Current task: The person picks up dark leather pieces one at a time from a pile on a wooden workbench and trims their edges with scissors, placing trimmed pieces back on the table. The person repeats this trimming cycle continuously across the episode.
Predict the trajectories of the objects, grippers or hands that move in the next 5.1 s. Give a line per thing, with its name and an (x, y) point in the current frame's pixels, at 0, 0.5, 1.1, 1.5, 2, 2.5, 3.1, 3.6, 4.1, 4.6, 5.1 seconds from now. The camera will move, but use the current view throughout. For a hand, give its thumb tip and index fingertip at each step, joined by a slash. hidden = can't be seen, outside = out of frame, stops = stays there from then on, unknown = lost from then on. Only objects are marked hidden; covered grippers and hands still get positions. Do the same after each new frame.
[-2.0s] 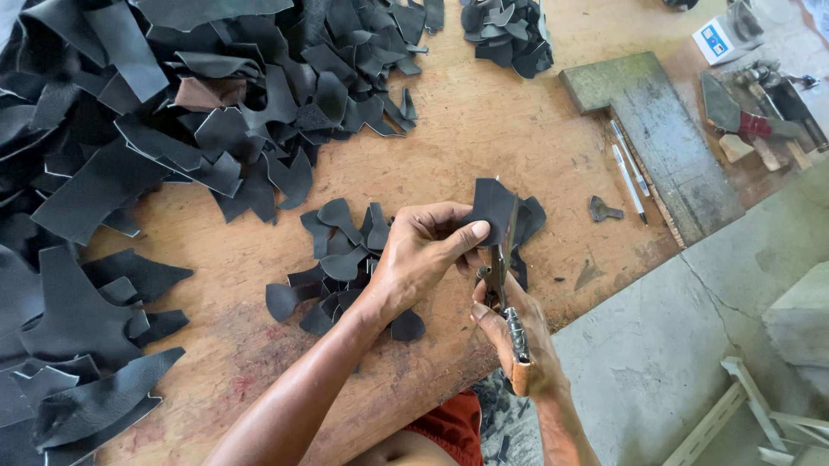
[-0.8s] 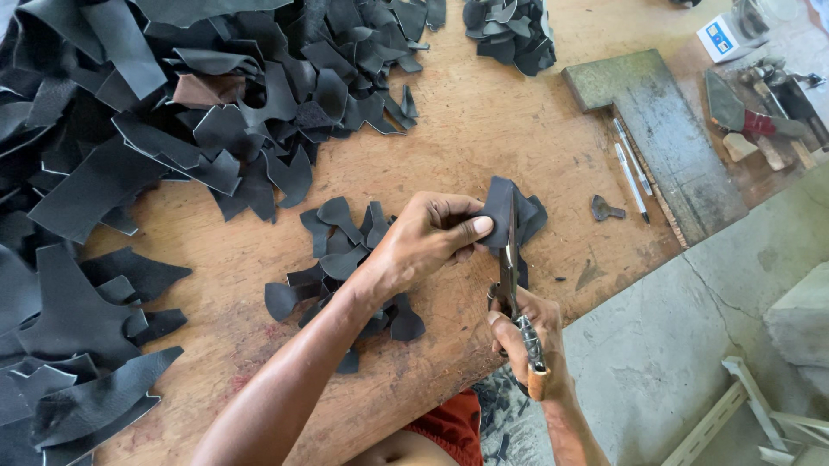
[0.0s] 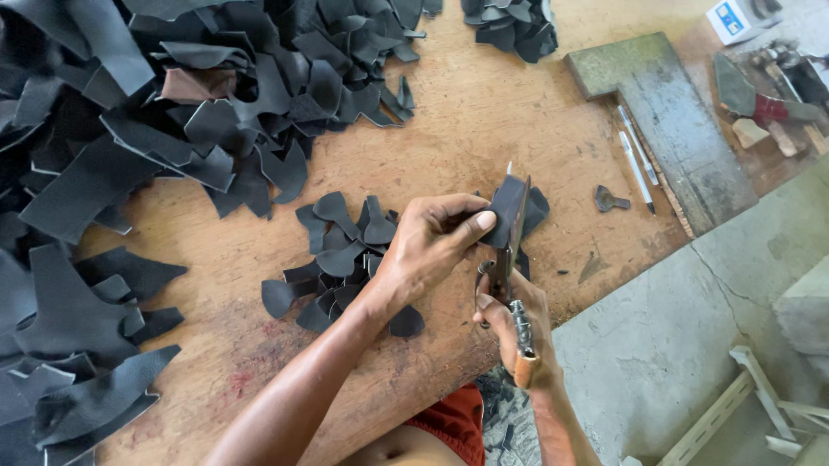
large metal scissors with wrapped handle: (505, 272) (509, 279) (505, 279) (511, 273) (505, 271) (501, 282) (504, 303) (506, 327) (538, 315) (562, 300) (595, 301)
small dark leather piece: (505, 210) (502, 218) (496, 228) (502, 229) (500, 226) (499, 233) (502, 257) (492, 296) (394, 215) (390, 204) (390, 204)
dark leather offcut scraps: (523, 264) (523, 264) (523, 264) (523, 264) (523, 264) (523, 264) (523, 264) (523, 264) (523, 264) (523, 264) (544, 257)
left hand: (492, 218)/(501, 214) (496, 220)/(499, 222) (492, 218)/(489, 213) (502, 222)/(499, 219) (491, 218)/(489, 220) (484, 228)/(485, 228) (496, 246)/(497, 250) (501, 269)/(497, 281) (413, 219)/(408, 190) (486, 206)/(501, 198) (548, 270)/(551, 227)
right hand: (482, 294)/(480, 300) (490, 303)/(491, 312) (486, 305)/(488, 310) (493, 301)/(490, 297) (488, 297)/(475, 270) (481, 297)/(477, 304) (491, 326)/(479, 327) (491, 342)/(481, 337) (522, 334)/(518, 340) (543, 308)/(542, 320) (572, 315)/(571, 323)

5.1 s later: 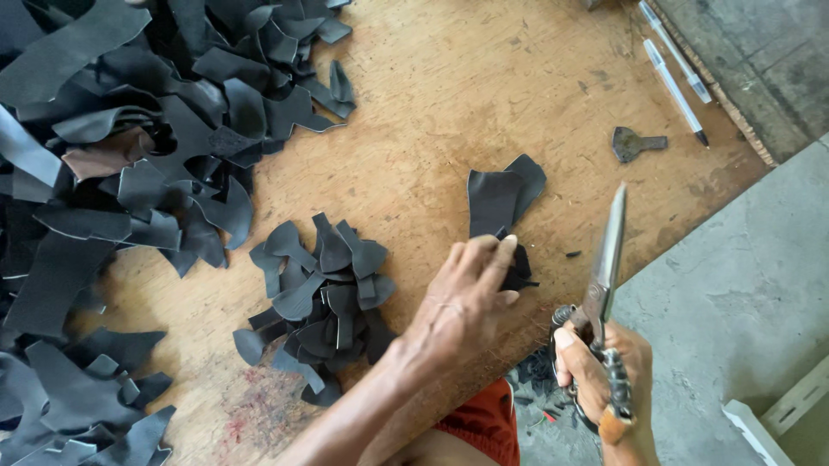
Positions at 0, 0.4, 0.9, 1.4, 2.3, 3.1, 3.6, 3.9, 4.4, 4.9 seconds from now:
large metal scissors with wrapped handle: (595, 315) (609, 322) (623, 338) (629, 344) (564, 322) (526, 351) (506, 367) (469, 366) (409, 355) (404, 352)
dark trapezoid leather piece: (491, 202) (491, 202) (491, 202) (491, 202) (491, 202) (471, 256) (425, 232) (387, 208) stops
dark angular leather piece: (526, 180) (526, 180) (526, 180) (526, 180) (526, 180) (492, 235) (449, 254) stops
dark leather offcut scraps: (518, 268) (561, 300) hidden hidden hidden hidden hidden hidden hidden hidden
left hand: (516, 293)/(510, 238) (544, 350)/(563, 321) (524, 330)/(527, 279) (578, 356)/(614, 330) (433, 291)/(412, 238) (457, 285)/(434, 225) (391, 254)/(401, 222) (345, 266)/(348, 205) (327, 269)/(323, 220) (330, 272)/(326, 223)
right hand: (564, 337)/(564, 346) (574, 348)/(569, 355) (586, 361)/(581, 367) (587, 382)/(591, 393) (535, 349)/(537, 359) (499, 373)/(506, 386) (478, 385)/(488, 403) (444, 390)/(456, 395) (392, 385)/(406, 374) (384, 380)/(404, 386)

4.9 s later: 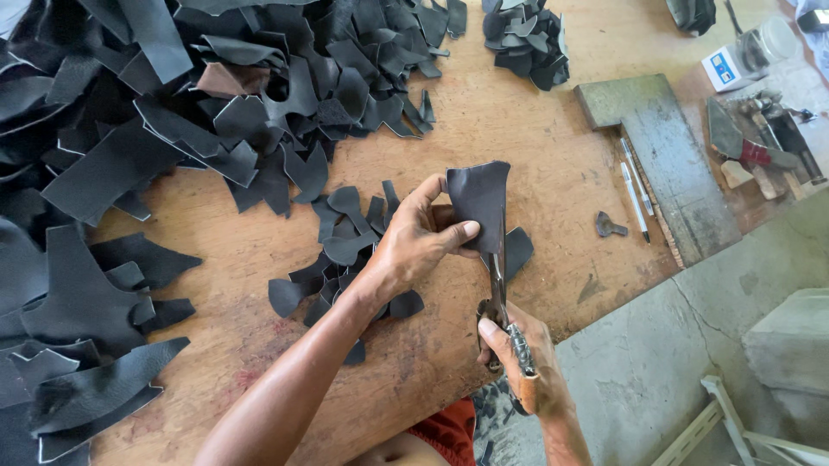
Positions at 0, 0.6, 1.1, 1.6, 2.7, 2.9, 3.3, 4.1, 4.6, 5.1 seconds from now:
large metal scissors with wrapped handle: (500, 304) (499, 297) (496, 296) (497, 299) (499, 298) (507, 296) (516, 300) (514, 305) (513, 308) (522, 307)
dark trapezoid leather piece: (478, 205) (477, 200) (475, 201) (476, 205) (484, 228) (497, 234) (505, 234) (505, 236) (503, 235) (515, 245)
left hand: (475, 223)/(474, 189) (475, 215)/(472, 187) (472, 217)/(469, 189) (474, 221)/(470, 194) (482, 227)/(491, 212) (497, 232)/(506, 216) (504, 229)/(516, 219) (500, 237)/(511, 233) (499, 240)/(509, 237) (514, 237)/(520, 240)
right hand: (487, 320)/(483, 336) (482, 311)/(478, 317) (482, 315)/(482, 326) (482, 320)/(480, 333) (481, 316)/(477, 325) (494, 315)/(490, 318) (502, 319)/(495, 320) (497, 320)/(492, 332) (494, 317)/(490, 333) (499, 310)/(494, 323)

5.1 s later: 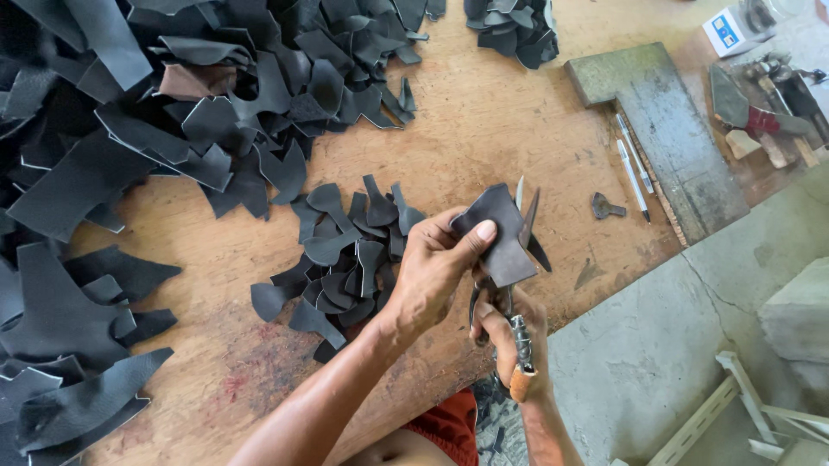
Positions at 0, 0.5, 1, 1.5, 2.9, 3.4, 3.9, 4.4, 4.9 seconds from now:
large metal scissors with wrapped handle: (506, 300) (509, 296) (513, 295) (517, 301) (512, 284) (515, 286) (518, 293) (513, 290) (509, 283)
dark trapezoid leather piece: (497, 234) (495, 230) (490, 225) (499, 233) (502, 215) (503, 216) (504, 221) (494, 216) (493, 217)
left hand: (490, 227)/(499, 230) (489, 219)/(502, 222) (488, 215)/(501, 214) (490, 230)/(500, 215) (503, 220)/(501, 229) (504, 224)/(498, 232) (503, 233)/(503, 232) (495, 216)/(498, 222) (502, 214)/(502, 228)
right hand: (483, 304)/(479, 318) (489, 306)/(487, 316) (496, 308)/(497, 320) (497, 309)/(494, 322) (494, 307)/(492, 308) (502, 313)/(499, 316) (509, 321)/(504, 329) (499, 316)/(495, 328) (491, 302)/(490, 312)

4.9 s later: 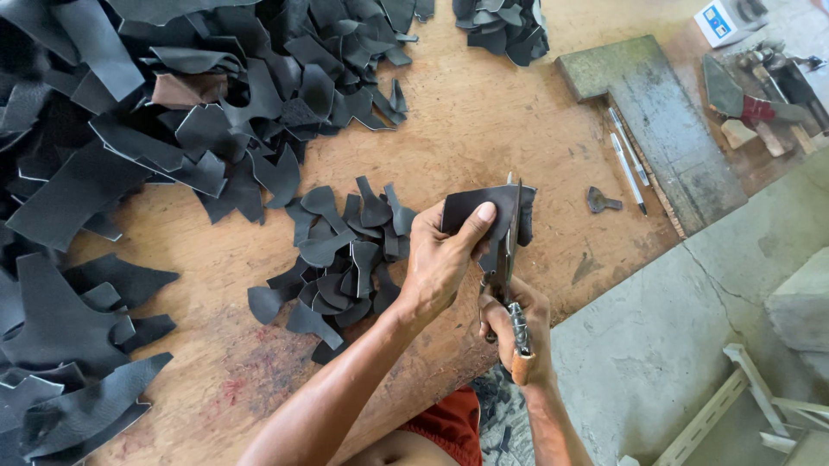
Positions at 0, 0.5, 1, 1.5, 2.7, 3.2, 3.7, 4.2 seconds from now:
dark trapezoid leather piece: (482, 211) (476, 205) (473, 204) (476, 217) (499, 202) (493, 199) (490, 197) (494, 203)
right hand: (485, 297)/(484, 307) (488, 291)/(485, 305) (492, 297)/(488, 309) (489, 299)/(490, 311) (486, 309)/(484, 292) (477, 294)/(473, 255) (482, 296)/(480, 302) (488, 306)/(487, 316)

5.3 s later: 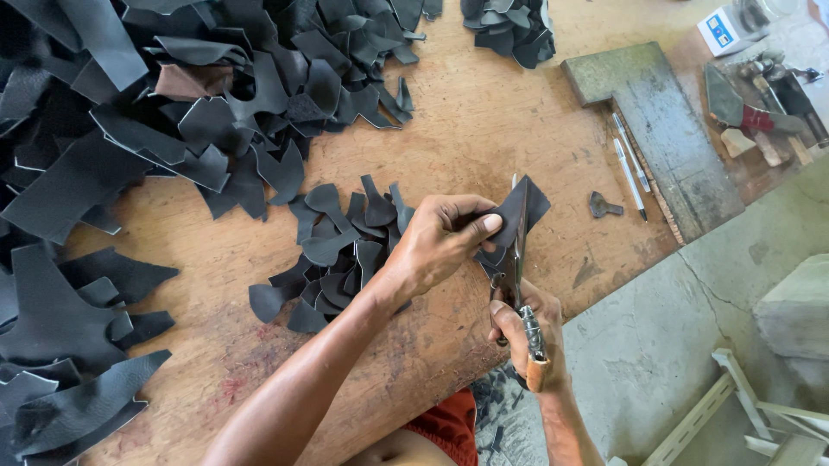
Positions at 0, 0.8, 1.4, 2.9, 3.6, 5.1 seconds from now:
large metal scissors with wrapped handle: (513, 280) (514, 290) (515, 285) (511, 294) (505, 308) (488, 366)
dark trapezoid leather piece: (513, 214) (506, 226) (512, 243) (510, 245) (502, 270) (464, 315)
left hand: (501, 221)/(507, 219) (502, 229)/(506, 231) (505, 238)/(500, 235) (494, 245)/(496, 245) (506, 252)/(505, 265) (482, 306)/(481, 315)
right hand: (499, 304)/(496, 314) (501, 313)/(498, 321) (498, 309)/(491, 306) (493, 310)/(483, 310) (489, 324)/(480, 324) (483, 395)/(489, 416)

